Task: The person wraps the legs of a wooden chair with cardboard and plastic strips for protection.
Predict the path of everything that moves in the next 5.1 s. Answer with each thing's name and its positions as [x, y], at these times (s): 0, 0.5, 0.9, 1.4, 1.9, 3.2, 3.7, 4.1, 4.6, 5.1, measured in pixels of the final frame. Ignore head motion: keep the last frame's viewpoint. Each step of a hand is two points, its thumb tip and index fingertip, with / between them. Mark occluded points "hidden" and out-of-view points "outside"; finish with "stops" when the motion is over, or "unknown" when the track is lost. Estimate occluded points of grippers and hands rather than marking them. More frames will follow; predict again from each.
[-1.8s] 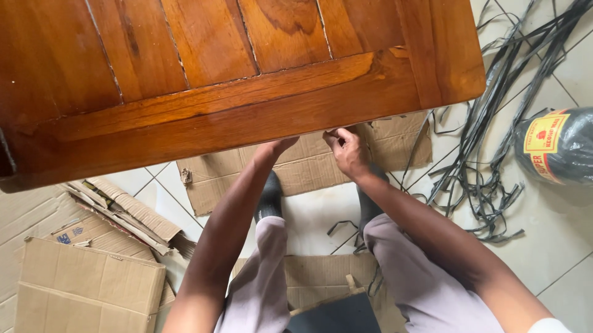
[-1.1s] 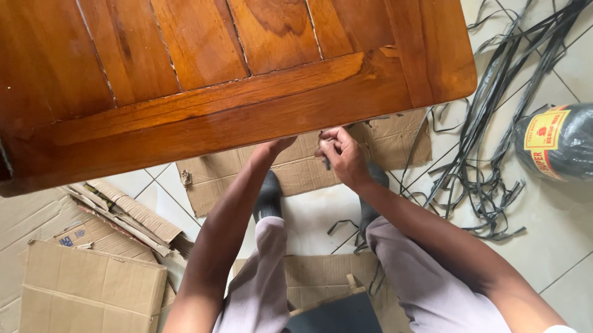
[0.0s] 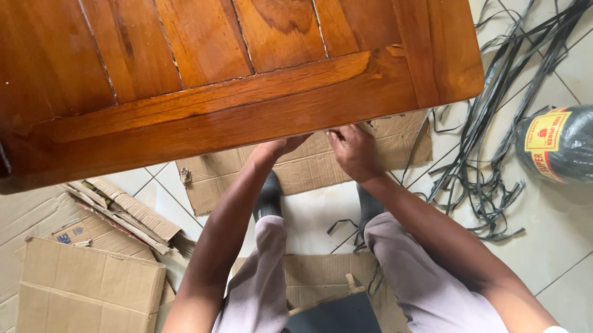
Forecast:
left hand: [317, 123]/[313, 116] [312, 119]/[310, 115] [311, 118]/[308, 115] [310, 117]/[308, 109] [307, 113]/[305, 105] [304, 118]/[300, 103] [313, 116]/[310, 109] [320, 119]/[317, 124] [311, 118]/[308, 112] [315, 123]/[308, 115]
right hand: [329, 132]/[330, 126] [327, 129]/[326, 126] [328, 129]/[324, 133] [332, 123]/[330, 126] [334, 131]/[332, 132] [325, 121]/[328, 123] [328, 117]/[325, 126] [322, 122]/[322, 130] [324, 126]/[326, 126] [319, 129]/[327, 130]

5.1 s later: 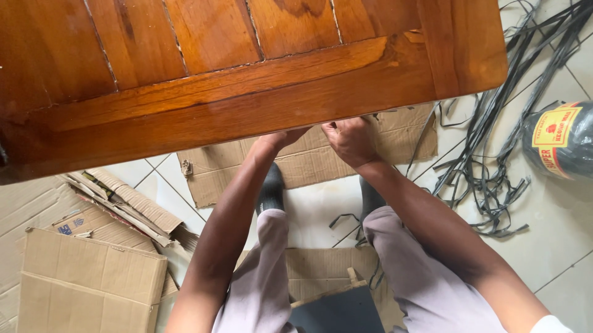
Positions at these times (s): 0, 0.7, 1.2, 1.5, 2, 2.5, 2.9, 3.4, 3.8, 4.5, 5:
short black plastic strip: hidden hidden hidden hidden hidden [330, 129] [330, 124] [339, 124] [342, 120] [347, 113] [347, 113]
thin black plastic strip: hidden hidden hidden hidden hidden hidden hidden hidden hidden [439, 161] [360, 138]
left hand: [319, 114]/[312, 106] [318, 115]/[315, 111] [312, 108]/[310, 103] [311, 109]/[307, 99] [312, 109]/[308, 101] [308, 109]/[307, 105] [315, 110]/[310, 107] [319, 111]/[315, 103] [356, 138]/[354, 135] [375, 177]/[377, 175] [354, 152]/[350, 156]
right hand: [324, 122]/[332, 122] [324, 122]/[330, 123] [328, 113]/[325, 118] [329, 113]/[327, 119] [328, 116]/[326, 118] [331, 122]/[332, 126] [331, 127]/[336, 131] [344, 131]/[346, 136] [377, 133]/[378, 133] [449, 159]/[455, 152] [366, 164]/[365, 160]

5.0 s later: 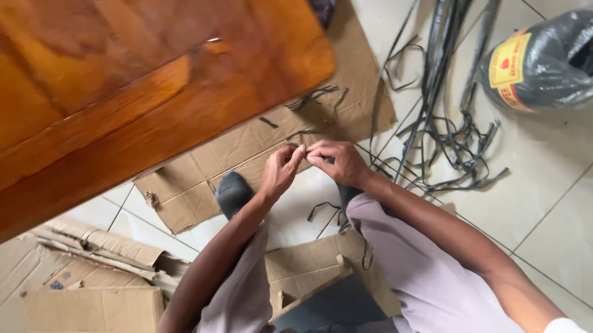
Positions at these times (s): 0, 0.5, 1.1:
thin black plastic strip: [302, 134] [296, 145] [263, 164]
left hand: [302, 149]/[302, 153] [298, 173]/[293, 175] [222, 121]/[219, 116]
right hand: [311, 160]/[309, 156] [300, 127]/[288, 136] [249, 135]/[251, 144]

